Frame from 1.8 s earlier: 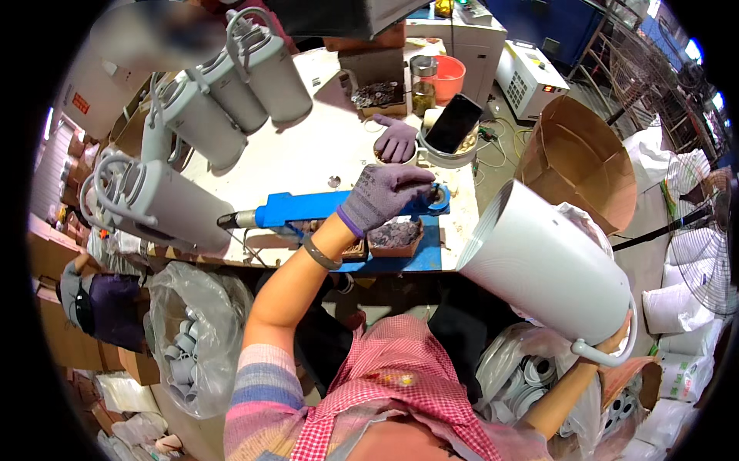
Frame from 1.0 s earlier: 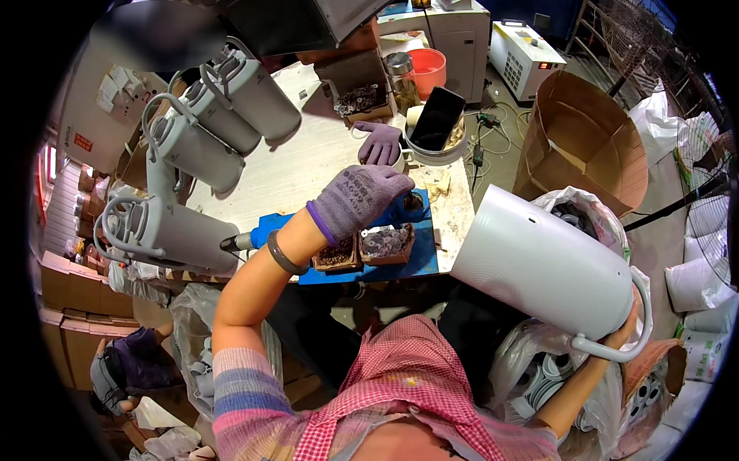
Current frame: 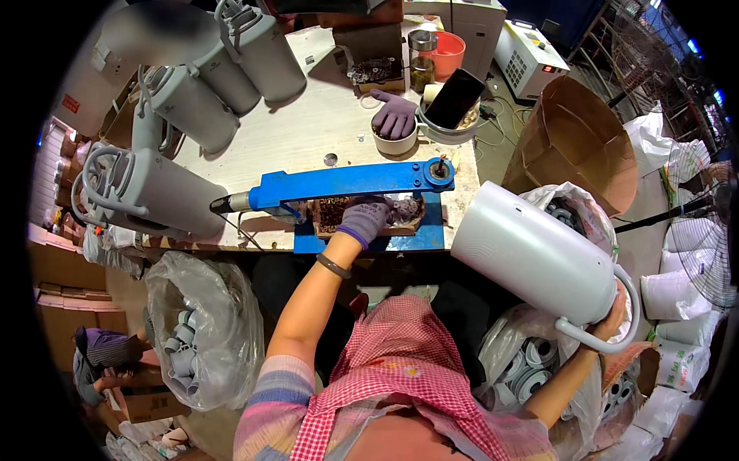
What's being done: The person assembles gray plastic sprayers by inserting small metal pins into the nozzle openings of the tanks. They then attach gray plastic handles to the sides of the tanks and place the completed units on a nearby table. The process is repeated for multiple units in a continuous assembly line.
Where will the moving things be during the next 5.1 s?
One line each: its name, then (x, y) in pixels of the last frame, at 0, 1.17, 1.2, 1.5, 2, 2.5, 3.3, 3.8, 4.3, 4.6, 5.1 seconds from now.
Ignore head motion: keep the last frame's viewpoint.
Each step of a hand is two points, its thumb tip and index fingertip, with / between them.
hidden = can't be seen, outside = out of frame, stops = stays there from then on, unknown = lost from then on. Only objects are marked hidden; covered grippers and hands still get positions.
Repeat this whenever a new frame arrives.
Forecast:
gray plastic tank with carry loop: (533, 254) (534, 258) (534, 257) (530, 249) (531, 252) (534, 247) (404, 179) (389, 185) (368, 200) (364, 195) (364, 186)
dark gray plastic side handle: hidden hidden hidden hidden hidden hidden hidden hidden hidden (577, 243) (601, 285)
left hand: (390, 213)/(389, 203) (342, 201)/(341, 188) (338, 198)/(336, 188) (431, 172)/(436, 153) (442, 172)/(445, 156) (444, 176)/(439, 154) (311, 203)/(322, 208) (293, 210)/(299, 213) (265, 209)/(274, 203) (264, 207)/(272, 201) (270, 198)/(270, 198)
right hand: (622, 297)/(616, 282) (623, 296)/(616, 281) (623, 297)/(616, 282) (616, 295)/(611, 281) (617, 296)/(611, 283) (622, 289)/(616, 274) (523, 169)/(510, 152) (494, 183)/(485, 164) (539, 247)/(555, 249) (575, 246)/(572, 255) (584, 296)/(596, 287)

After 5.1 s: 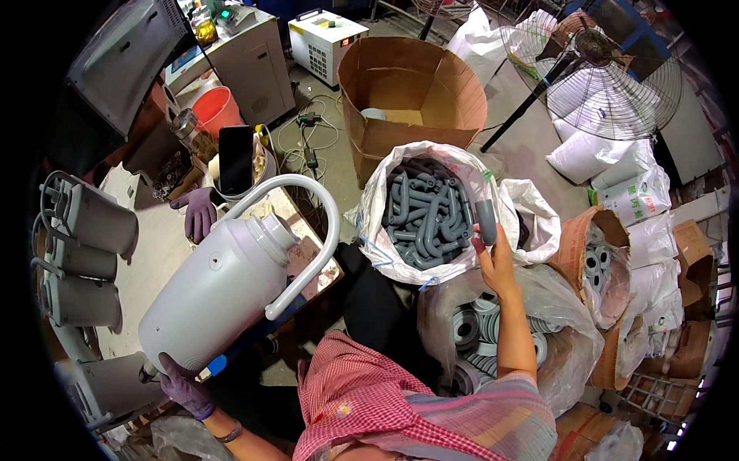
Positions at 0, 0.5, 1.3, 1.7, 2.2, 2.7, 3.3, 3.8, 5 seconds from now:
gray plastic tank with carry loop: (215, 290) (217, 288) (208, 300) (186, 315) (180, 312) (181, 310) (186, 314) (183, 329) (335, 268)
dark gray plastic side handle: (486, 221) (478, 236) (130, 235) (150, 269) (145, 238) (157, 268) (160, 273) (145, 285) (362, 210)
left hand: (160, 357)/(165, 350) (167, 350)/(169, 338) (172, 337)/(178, 329) (174, 339)/(180, 333) (182, 340)/(186, 337) (184, 338)/(190, 338) (187, 340)/(192, 335) (184, 365)/(179, 352) (217, 327)/(211, 322)
right hand: (475, 243)/(482, 227) (511, 237)/(507, 220) (145, 239)/(144, 224) (160, 275)/(150, 256) (156, 247)/(156, 226) (166, 273)/(162, 253) (168, 276)/(165, 255) (144, 306)/(155, 269) (363, 220)/(369, 205)

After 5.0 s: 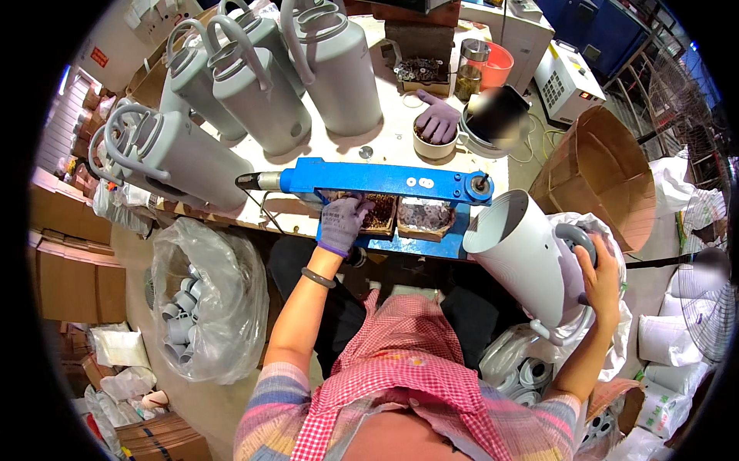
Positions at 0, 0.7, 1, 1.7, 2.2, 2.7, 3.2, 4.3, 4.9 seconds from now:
gray plastic tank with carry loop: (527, 258) (528, 256) (530, 252) (529, 251) (528, 254) (527, 255) (540, 242) (510, 199) (496, 192)
dark gray plastic side handle: (580, 240) (577, 247) (577, 247) (578, 245) (578, 251) (577, 250) (586, 227) (518, 171) (518, 178)
left hand: (366, 208)/(363, 201) (491, 177)/(490, 146) (489, 179)/(490, 151) (486, 182)/(496, 149) (406, 204)/(410, 177) (478, 183)/(484, 165) (483, 186)/(488, 168) (457, 175)/(452, 193) (460, 195)/(460, 193)
right hand: (579, 247)/(583, 241) (573, 255)/(577, 249) (573, 256)/(578, 250) (575, 253)/(580, 247) (577, 261)/(580, 256) (574, 258)/(579, 254) (591, 232)/(593, 234) (514, 168)/(539, 182) (519, 177)/(543, 187)

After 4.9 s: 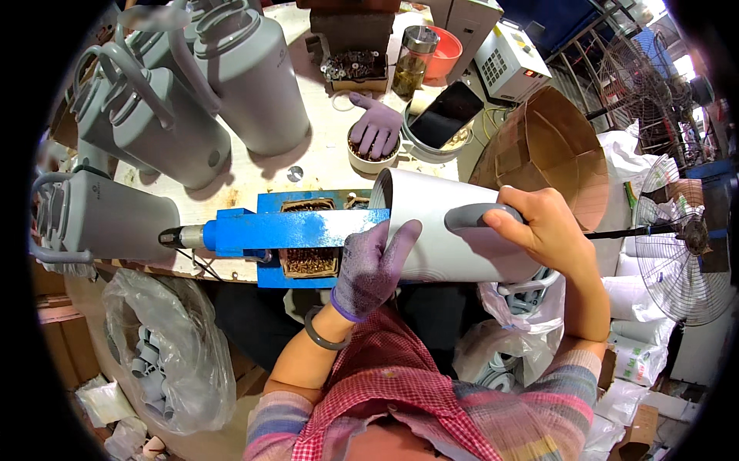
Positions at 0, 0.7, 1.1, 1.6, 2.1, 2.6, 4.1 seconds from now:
gray plastic tank with carry loop: (456, 230) (454, 227) (453, 226) (567, 360) (389, 363) (398, 326) (256, 404)
dark gray plastic side handle: (483, 214) (485, 215) (480, 206) (432, 263) (406, 291) (403, 224) (153, 295)
round gray plastic base cap: hidden hidden hidden hidden (482, 429) (471, 420) (386, 384)
left hand: (413, 236)/(411, 228) (422, 242)/(417, 233) (419, 224)/(424, 230) (424, 351)/(435, 344) (329, 320)/(336, 295) (327, 331)/(318, 285) (142, 438)/(123, 413)
right hand: (486, 219)/(510, 219) (481, 218)/(514, 215) (474, 213)/(508, 211) (599, 322)/(587, 322) (494, 372)/(493, 370) (469, 413)/(472, 418) (393, 407)/(366, 350)

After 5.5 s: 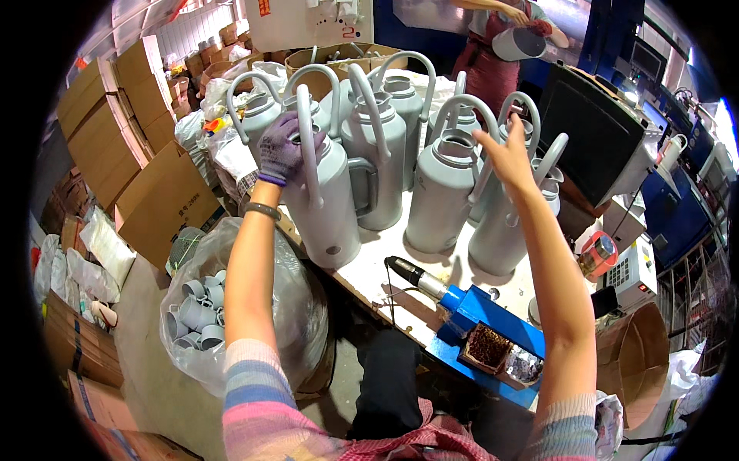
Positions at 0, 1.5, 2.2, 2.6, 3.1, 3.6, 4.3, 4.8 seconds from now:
gray plastic tank with carry loop: (443, 196) (535, 448) (577, 433) (572, 434) (560, 422) (561, 416) (560, 423) (556, 423)
left hand: (319, 136)/(308, 123) outside/(505, 454) (482, 345)/(482, 339) (537, 366)/(537, 357) (585, 359)/(586, 350) (577, 368)/(585, 343) (528, 357)/(544, 344) (556, 360)/(561, 350)
right hand: (477, 130)/(513, 113) outside outside outside outside outside outside outside

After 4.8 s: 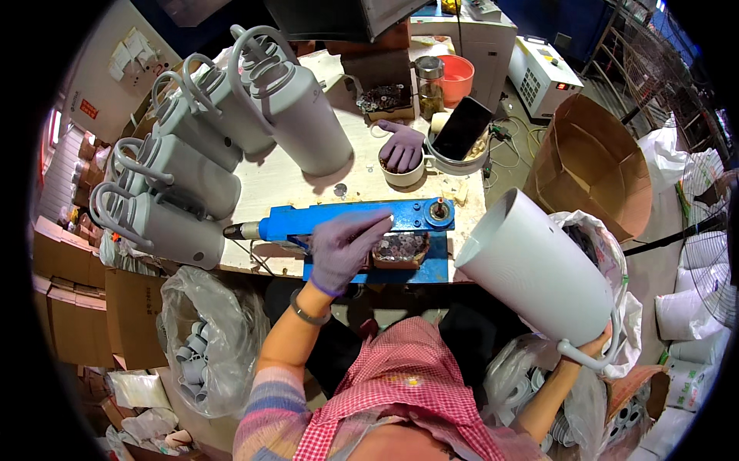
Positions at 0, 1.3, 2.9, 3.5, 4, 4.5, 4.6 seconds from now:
gray plastic tank with carry loop: (536, 267) (538, 270) (385, 218) (385, 222) (372, 220) (382, 216) (378, 215)
dark gray plastic side handle: hidden hidden hidden (563, 250) (607, 298) (602, 289) (614, 285)
left hand: (387, 229)/(385, 214) (429, 206)/(428, 193) (303, 234)/(305, 229) (285, 226)/(290, 220) (278, 223)/(282, 216) (292, 217)/(293, 212) (298, 217)/(298, 211)
right hand: (608, 322)/(600, 303) (622, 310)/(615, 290) (499, 222)/(489, 196) (549, 250)/(557, 255) (598, 311)/(612, 304) (597, 306)/(607, 296) (614, 296)/(622, 284)

